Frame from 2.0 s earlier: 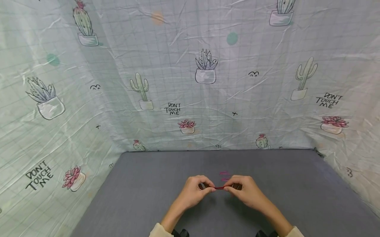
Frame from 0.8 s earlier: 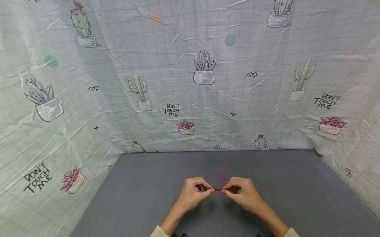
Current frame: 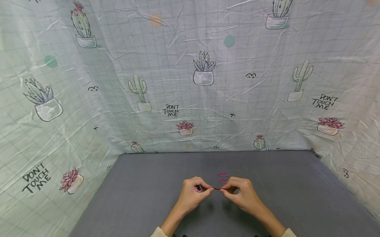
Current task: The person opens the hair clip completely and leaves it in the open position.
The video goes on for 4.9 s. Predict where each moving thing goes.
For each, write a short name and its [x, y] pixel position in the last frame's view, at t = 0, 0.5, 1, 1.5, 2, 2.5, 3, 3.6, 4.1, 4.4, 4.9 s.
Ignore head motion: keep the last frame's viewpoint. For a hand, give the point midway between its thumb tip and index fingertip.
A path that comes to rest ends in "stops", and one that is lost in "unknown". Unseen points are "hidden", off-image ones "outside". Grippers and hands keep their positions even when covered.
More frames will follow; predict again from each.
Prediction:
dark red snap hair clip: [217, 189] [217, 188] [217, 190] [217, 190] [217, 191] [219, 194] [222, 195] [226, 193] [231, 189] [229, 190] [228, 190]
left hand: [212, 190] [211, 190] [212, 194] [212, 194] [212, 194] [213, 197] [215, 199] [220, 196] [224, 191] stops
right hand: [220, 191] [220, 191] [220, 193] [221, 194] [221, 195] [222, 197] [224, 197] [229, 195] [234, 190] stops

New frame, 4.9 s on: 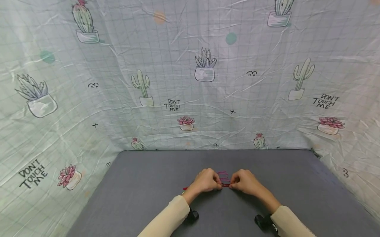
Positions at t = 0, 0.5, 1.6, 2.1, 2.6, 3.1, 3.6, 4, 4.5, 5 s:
pink snap hair clip: [196, 186] [196, 186] [196, 186] [196, 186] [195, 187] [196, 186] [196, 184] [199, 180] [208, 178] [217, 183]
left hand: [220, 189] [221, 189] [207, 181] [194, 181] [189, 186] [190, 186] [190, 185] [193, 181] [203, 180] [213, 184]
right hand: [229, 187] [229, 188] [219, 181] [205, 182] [198, 188] [198, 188] [199, 186] [202, 182] [211, 180] [222, 184]

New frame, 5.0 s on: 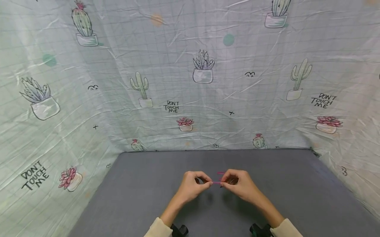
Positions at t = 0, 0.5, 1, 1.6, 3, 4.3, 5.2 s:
right hand: [221, 184] [221, 187] [221, 188] [221, 191] stops

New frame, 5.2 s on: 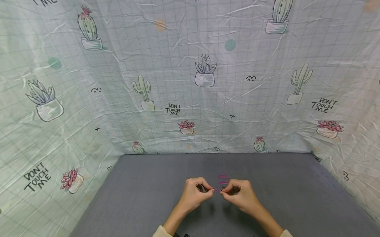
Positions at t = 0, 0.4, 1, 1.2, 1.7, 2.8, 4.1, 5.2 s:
pink snap hair clip: [217, 190] [217, 191] [218, 190] [218, 189] [217, 187] [209, 174] [208, 176] [207, 176]
left hand: [212, 192] [213, 194] [213, 194] [213, 194] [212, 191] [204, 175] [203, 178] [200, 174]
right hand: [221, 195] [221, 195] [221, 192] [223, 191] [222, 189] [213, 174] stops

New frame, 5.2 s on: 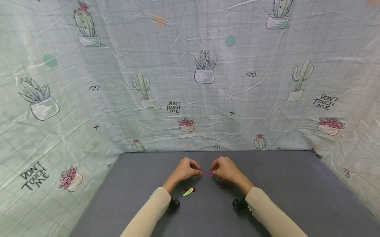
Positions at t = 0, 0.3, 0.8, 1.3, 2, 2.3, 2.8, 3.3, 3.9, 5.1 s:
lime green snap hair clip: [189, 192] [189, 192] [189, 192] [189, 191] [188, 191] [189, 188] [196, 184] [207, 184] [214, 183] [214, 186]
left hand: [200, 173] [193, 174] [185, 185] [183, 195] [183, 195] [184, 191] [191, 188] [203, 186] [210, 184] [210, 186]
right hand: [211, 173] [205, 174] [193, 185] [190, 192] [189, 192] [190, 188] [197, 184] [210, 184] [218, 184] [218, 187]

